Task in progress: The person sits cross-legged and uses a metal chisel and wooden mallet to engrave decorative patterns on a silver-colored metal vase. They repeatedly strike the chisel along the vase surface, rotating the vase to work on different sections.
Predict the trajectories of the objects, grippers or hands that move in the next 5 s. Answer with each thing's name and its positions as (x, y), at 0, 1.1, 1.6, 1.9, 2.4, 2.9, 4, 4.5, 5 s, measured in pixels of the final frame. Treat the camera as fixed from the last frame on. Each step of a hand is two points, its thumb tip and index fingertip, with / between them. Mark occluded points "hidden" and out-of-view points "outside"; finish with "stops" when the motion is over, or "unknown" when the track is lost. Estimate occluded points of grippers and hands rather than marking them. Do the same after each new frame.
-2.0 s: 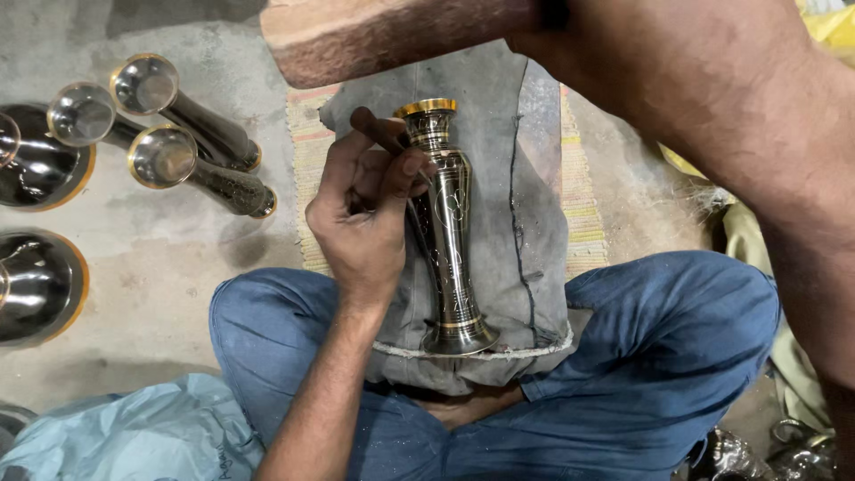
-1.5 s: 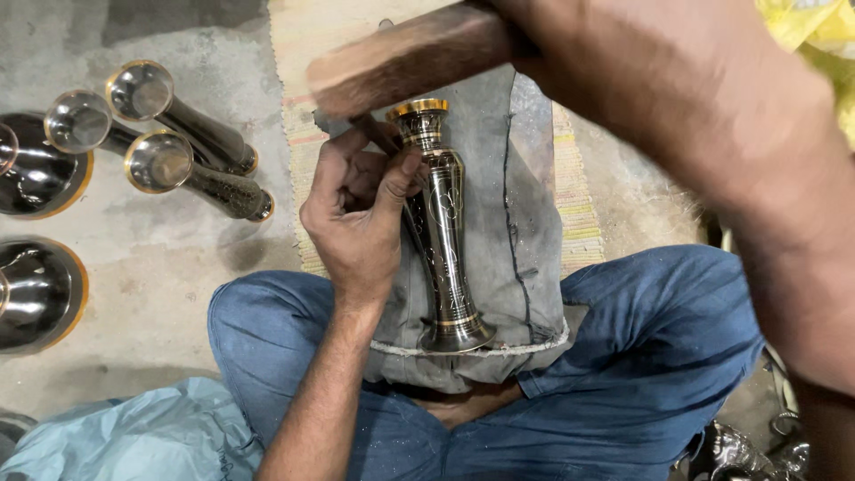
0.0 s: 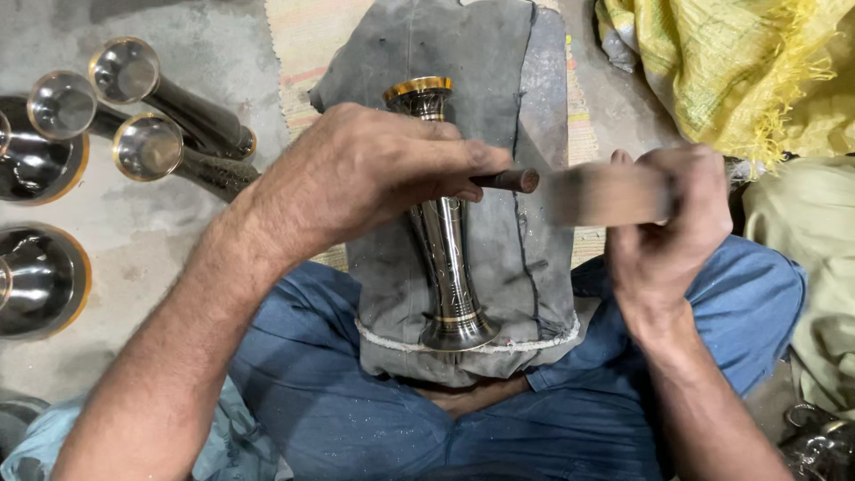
dark metal chisel: (484, 180) (462, 125) (431, 133) (414, 142) (458, 130) (488, 172) (404, 150) (383, 163) (412, 148)
wooden block mallet: (621, 194) outside (512, 10) outside (596, 34) (721, 137) (471, 43) (446, 39) (424, 36)
left hand: (469, 197)/(501, 160) (462, 167)/(458, 113) (449, 153)/(423, 107) (434, 155)/(410, 119) (462, 166)/(461, 123) (482, 202)/(503, 154) (418, 168)/(407, 133) (399, 168)/(385, 154) (434, 172)/(415, 134)
right hand: (618, 165)/(649, 170) (636, 52)/(641, 1) (572, 11)/outside (556, 29)/outside (609, 75)/(652, 11) (666, 129)/(705, 132) (533, 34)/outside unknown

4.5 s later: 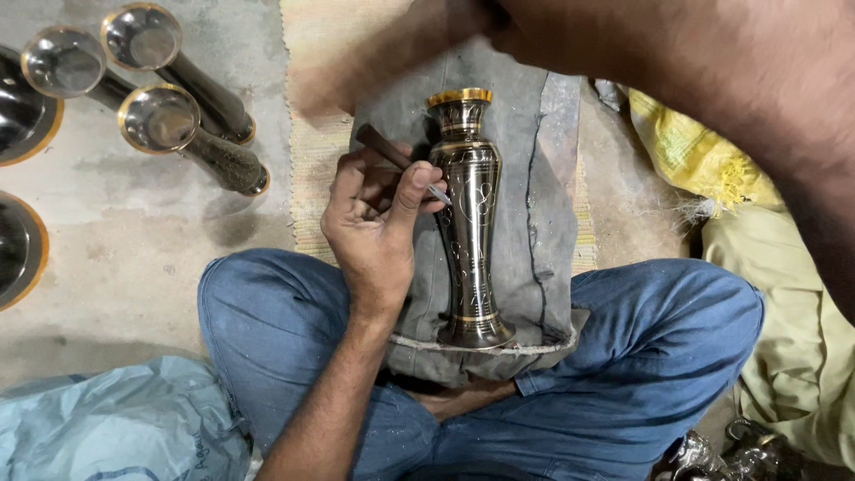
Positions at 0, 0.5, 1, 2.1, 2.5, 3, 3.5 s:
dark metal chisel: (403, 163) (436, 152) (492, 177) (426, 162) (411, 170) (422, 177) (441, 164)
wooden block mallet: (486, 55) (465, 48) (687, 142) (498, 48) (459, 51) (410, 55) (561, 56)
left hand: (421, 169)/(404, 155) (455, 177)/(439, 139) (478, 201)/(494, 161) (442, 185)/(436, 154) (430, 184)/(416, 158) (440, 188)/(428, 160) (457, 197)/(444, 173)

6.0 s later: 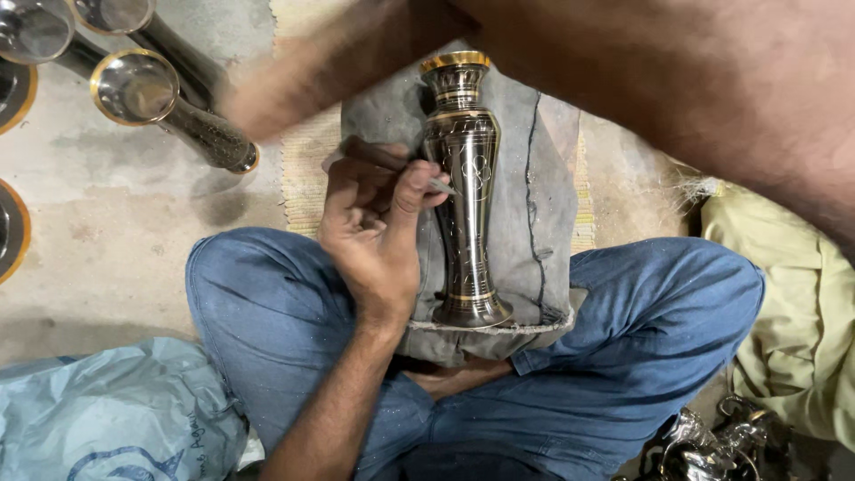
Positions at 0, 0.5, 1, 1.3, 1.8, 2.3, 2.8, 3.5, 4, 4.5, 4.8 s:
dark metal chisel: (398, 166) (424, 153) (474, 167) (495, 171) (485, 205) (411, 195) (425, 172) (445, 143) (408, 174) (407, 177) (402, 185)
wooden block mallet: hidden (464, 30) (612, 116) (676, 120) (605, 208) (550, 142) (479, 81) (543, 80) (486, 88) (490, 95) (521, 111)
left hand: (423, 172)/(408, 153) (449, 172)/(431, 143) (473, 191)/(476, 144) (480, 202)/(497, 157) (474, 221)/(503, 190) (426, 201)/(425, 168) (439, 186)/(416, 144) (450, 166)/(435, 116) (428, 180)/(393, 157) (423, 179)/(395, 164) (421, 182)/(390, 182)

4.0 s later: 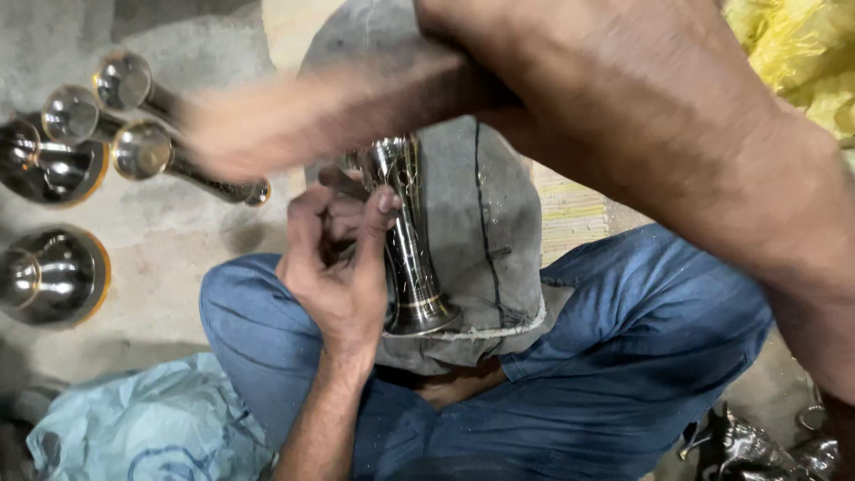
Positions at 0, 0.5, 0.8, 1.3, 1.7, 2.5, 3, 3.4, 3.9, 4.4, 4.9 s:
dark metal chisel: (358, 191) (358, 194) (358, 201) (326, 210) (318, 187) (371, 178) (400, 164) (437, 174) (433, 207) (382, 171) (376, 170)
wooden block mallet: (381, 104) (382, 111) (402, 122) (398, 104) (353, 89) (407, 90) (458, 88) (582, 124) (559, 182) (461, 49) (418, 46)
left hand: (378, 194)/(341, 178) (373, 194)/(345, 184) (376, 197)/(346, 200) (348, 204)/(317, 204) (348, 191)/(315, 183) (390, 187)/(360, 160) (411, 190)/(398, 164) (433, 208)/(439, 163) (431, 227)/(444, 187) (395, 189)/(381, 154) (399, 178)/(377, 174)
right hand: (483, 74)/(467, 29) (492, 70)/(487, 41) (476, 62)/(489, 57) (430, 129)/(432, 50) (361, 163)/(385, 55) (462, 46)/(463, 25) (497, 98)/(501, 41) (578, 142)/(584, 121) (591, 180)/(599, 153) (484, 77)/(492, 19) (465, 49)/(452, 23)

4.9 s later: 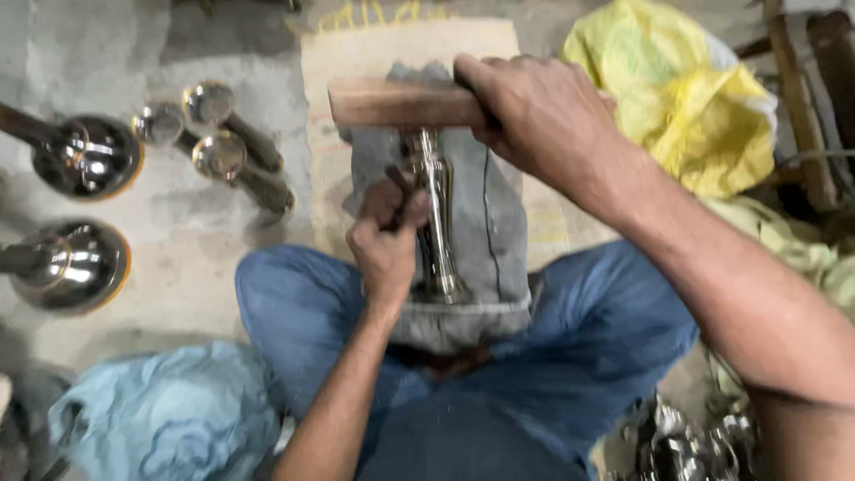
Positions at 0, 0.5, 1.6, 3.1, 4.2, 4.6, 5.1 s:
dark metal chisel: (402, 188) (388, 204) (401, 201) (436, 212) (464, 230) (469, 244) (404, 208)
wooden block mallet: (454, 104) (465, 110) (489, 137) (510, 182) (537, 242) (546, 251) (536, 182)
left hand: (421, 196)/(402, 192) (415, 196)/(396, 200) (418, 207)/(402, 207) (444, 227)/(437, 203) (458, 246)/(475, 217) (452, 249)/(477, 233) (419, 216)/(406, 195)
right hand: (486, 110)/(479, 93) (461, 108)/(437, 86) (493, 153)/(485, 118) (532, 196)/(541, 162) (536, 237)/(558, 232) (557, 252)/(564, 240) (529, 202)/(543, 175)

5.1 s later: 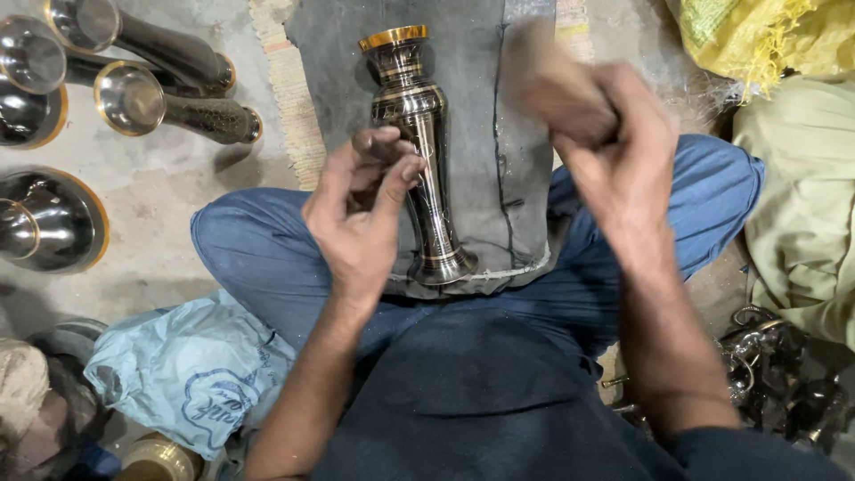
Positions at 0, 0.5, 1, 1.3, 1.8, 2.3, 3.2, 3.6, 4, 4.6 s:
dark metal chisel: (387, 151) (390, 161) (371, 172) (383, 169) (395, 158) (408, 148) (454, 139) (483, 164) (488, 164) (342, 131)
wooden block mallet: (568, 96) (439, 82) (425, 91) (414, 97) (445, 119) (489, 112) (543, 103) (574, 148) (620, 142) (492, 58)
left hand: (408, 160)/(388, 133) (407, 166)/(385, 156) (402, 174)/(371, 178) (397, 171)/(374, 173) (398, 179)/(373, 181) (417, 164)/(392, 150) (460, 161)/(454, 116) (473, 186)/(486, 144) (477, 187)/(490, 151) (367, 142)/(350, 113)
right hand: (555, 125)/(579, 86) (529, 45)/(508, 11) unknown

